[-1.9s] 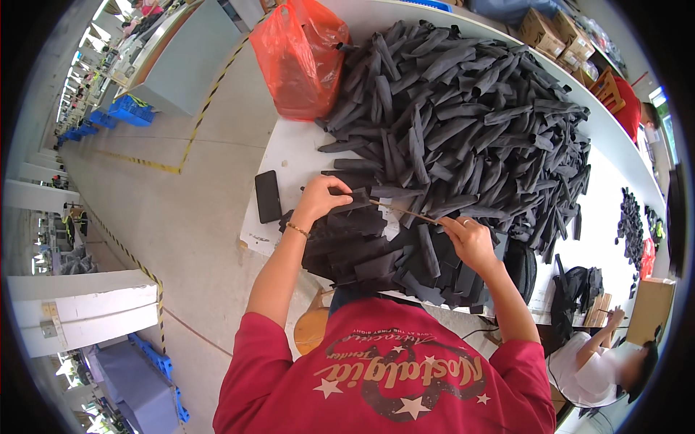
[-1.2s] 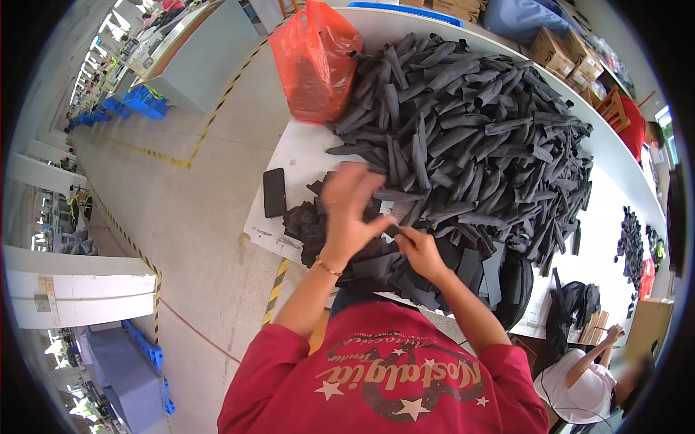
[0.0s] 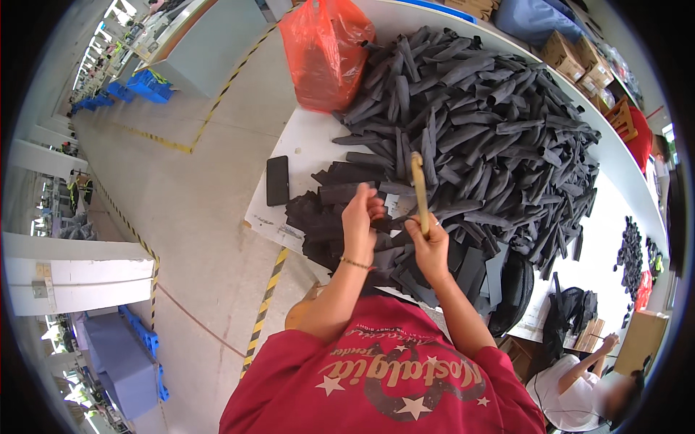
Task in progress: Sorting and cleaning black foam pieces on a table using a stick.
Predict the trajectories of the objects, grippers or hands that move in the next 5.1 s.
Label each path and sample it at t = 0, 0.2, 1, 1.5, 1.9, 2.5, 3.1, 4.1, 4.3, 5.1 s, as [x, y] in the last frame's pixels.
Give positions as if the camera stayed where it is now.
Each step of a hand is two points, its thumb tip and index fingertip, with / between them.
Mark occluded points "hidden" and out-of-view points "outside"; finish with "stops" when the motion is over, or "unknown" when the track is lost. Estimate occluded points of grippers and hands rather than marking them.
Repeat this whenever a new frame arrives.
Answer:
wooden stick: [420, 195] [425, 181] [482, 113] [418, 212] [390, 220] [382, 265] [397, 199] [453, 161] [424, 204] [373, 213]
black fabric sleeve: [390, 224] [409, 217] hidden hidden hidden hidden hidden hidden hidden hidden
black fabric sleeve: hidden hidden [354, 193] [355, 191] [373, 209] [343, 221] [398, 217] hidden hidden hidden
black fabric sleeve: hidden hidden hidden hidden hidden hidden hidden [357, 187] [359, 187] [372, 213]
left hand: [368, 192]/[373, 194] [413, 225]/[413, 235] [363, 201]/[359, 197] [360, 197]/[359, 195] [365, 196]/[359, 179] [329, 181]/[337, 183] [394, 206]/[393, 195] [362, 185]/[361, 183] [363, 184]/[363, 181] [363, 201]/[372, 200]
right hand: [408, 224]/[409, 224] [420, 209]/[421, 212] [481, 148]/[486, 142] [449, 227]/[447, 217] [405, 236]/[403, 229] [409, 288]/[412, 287] [406, 221]/[409, 219] [480, 185]/[478, 179] [457, 218]/[455, 211] [392, 237]/[393, 232]

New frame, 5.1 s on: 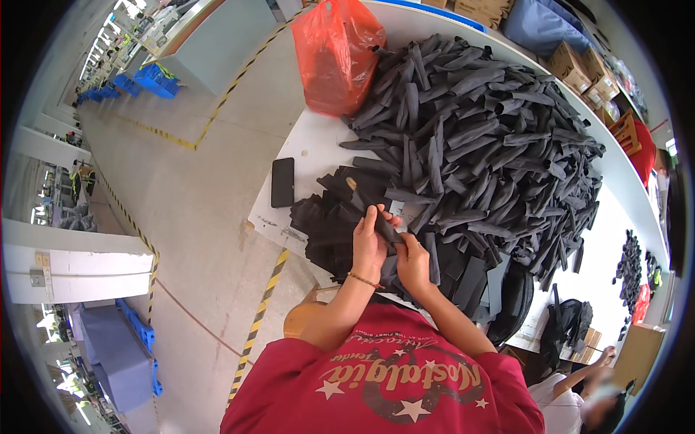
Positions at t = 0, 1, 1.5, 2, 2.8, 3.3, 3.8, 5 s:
wooden stick: [379, 220] [435, 250] [417, 187] [572, 80] [400, 225] [367, 225] [386, 259] [550, 132]
black fabric sleeve: [378, 220] [371, 216] [422, 230] [520, 98] hidden hidden hidden hidden
black fabric sleeve: hidden hidden hidden hidden [357, 203] [367, 225] [363, 223] [504, 160]
left hand: [370, 207]/[379, 207] [331, 181]/[347, 186] [432, 234]/[428, 243] [385, 227]/[382, 226] [366, 205]/[366, 205] [359, 210]/[367, 212] [351, 190]/[358, 201] [397, 226]/[394, 225]
right hand: [396, 245]/[397, 240] [428, 286]/[438, 275] [434, 219]/[437, 222] [547, 95]/[542, 110] [425, 242]/[426, 235] [388, 252]/[386, 240] [398, 280]/[399, 279] [530, 157]/[530, 164]

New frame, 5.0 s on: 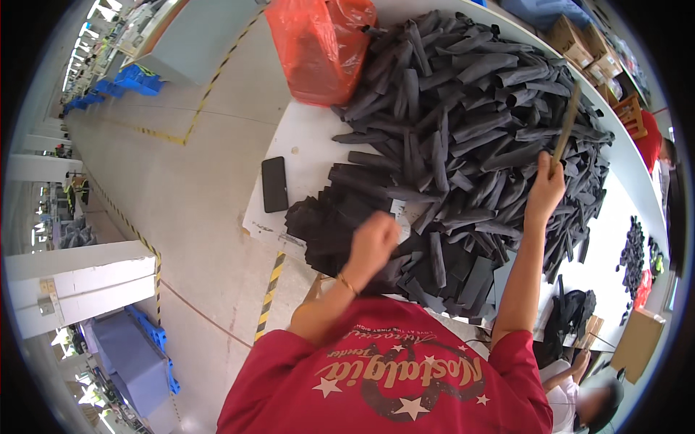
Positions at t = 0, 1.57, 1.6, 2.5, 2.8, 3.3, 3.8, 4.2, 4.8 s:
wooden stick: [566, 130] [390, 221] [390, 220] [394, 220] [385, 209] [370, 193] [390, 235] [415, 262] [427, 269]
black fabric sleeve: hidden [361, 170] [362, 169] [361, 169] [366, 169] [371, 200] [384, 215] [394, 224] [388, 223]
left hand: [400, 231]/[396, 230] [354, 158]/[341, 160] [354, 158]/[341, 160] [350, 158]/[344, 162] [353, 158]/[347, 160] [362, 184]/[370, 180] [385, 187]/[386, 194] [386, 189]/[396, 193] [373, 194]/[386, 205]
right hand: [544, 156]/[543, 163] [404, 249]/[402, 248] [404, 248]/[402, 247] [406, 244]/[405, 247] [395, 228]/[396, 220] [385, 223]/[387, 211] [396, 254]/[399, 253] [426, 288]/[427, 287] [442, 303]/[451, 300]

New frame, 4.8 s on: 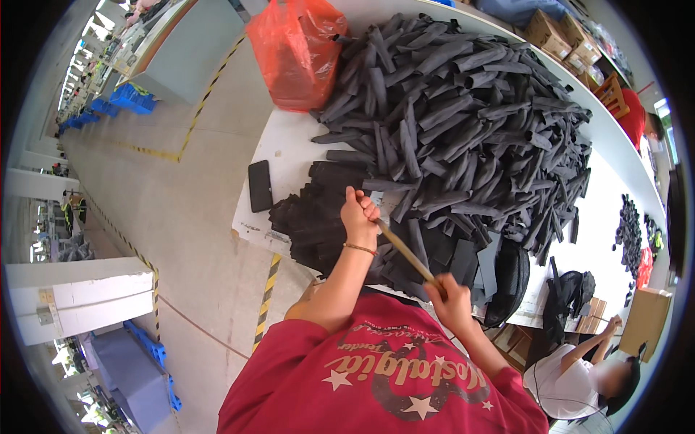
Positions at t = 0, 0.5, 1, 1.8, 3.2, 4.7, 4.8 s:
wooden stick: [407, 253] [424, 176] [524, 92] [373, 229] [377, 268] [452, 105] [530, 100]
black fabric sleeve: [367, 212] [412, 229] [485, 125] hidden hidden hidden hidden
black fabric sleeve: hidden hidden [353, 240] [358, 235] [352, 231] [417, 193] [465, 130]
left hand: [352, 185]/[363, 195] [419, 234]/[418, 246] [355, 241]/[349, 231] [367, 239]/[365, 233] [338, 200]/[350, 205] [403, 224]/[407, 245] [393, 240]/[393, 253]
right hand: [425, 286]/[434, 283] [421, 211]/[422, 215] [506, 116]/[509, 116] [389, 242]/[384, 231] [396, 292]/[396, 291] [451, 146]/[448, 153] [500, 113]/[494, 120]

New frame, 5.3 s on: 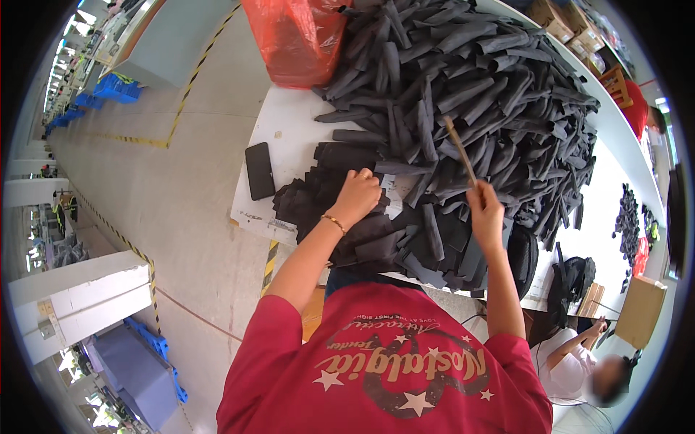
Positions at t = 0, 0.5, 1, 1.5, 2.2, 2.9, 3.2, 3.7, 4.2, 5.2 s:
wooden stick: [462, 154] [416, 217] [373, 215] [391, 259] [393, 226] [369, 190] [379, 218] [413, 249] [413, 199] [437, 211]
black fabric sleeve: [365, 196] [369, 197] [374, 218] [309, 191] [343, 188] [374, 198] [371, 211] [366, 204] [426, 228] hidden
left hand: [376, 203]/[375, 200] [376, 196]/[375, 193] [363, 199]/[367, 194] [285, 156]/[301, 164] [315, 156]/[325, 162] [378, 189]/[383, 197] [362, 178]/[369, 187] [346, 169]/[357, 178] [436, 223]/[435, 223] [386, 180]/[386, 177]
right hand: [470, 192]/[472, 184] [443, 238]/[440, 229] [397, 239]/[389, 226] [412, 279]/[410, 276] [417, 256]/[419, 253] [393, 223]/[396, 216] [390, 240]/[391, 239] [426, 274]/[436, 265] [433, 210]/[435, 210] [464, 231]/[462, 225]

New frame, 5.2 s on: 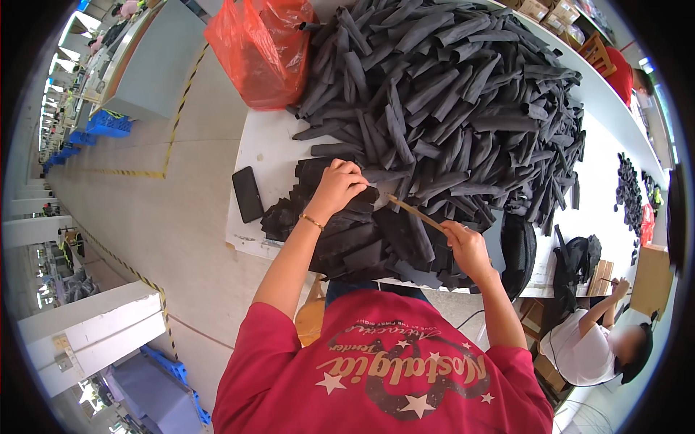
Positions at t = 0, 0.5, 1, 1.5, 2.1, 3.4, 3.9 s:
wooden stick: [418, 214] [387, 210] [380, 243] [406, 241] [484, 121] [440, 217] [433, 219]
black fabric sleeve: [361, 192] [377, 206] [359, 221] [361, 215] [438, 197] hidden hidden
left hand: [364, 189]/[364, 187] [379, 199]/[370, 179] [344, 190]/[352, 194] [335, 180]/[346, 183] [422, 233]/[423, 250] [381, 217]/[378, 212] [377, 216]/[374, 213]
right hand: [449, 230]/[446, 224] [407, 228]/[401, 215] [390, 257]/[393, 256] [422, 267]/[429, 261] [470, 156]/[469, 165] [480, 230]/[478, 220] [473, 233]/[470, 224]

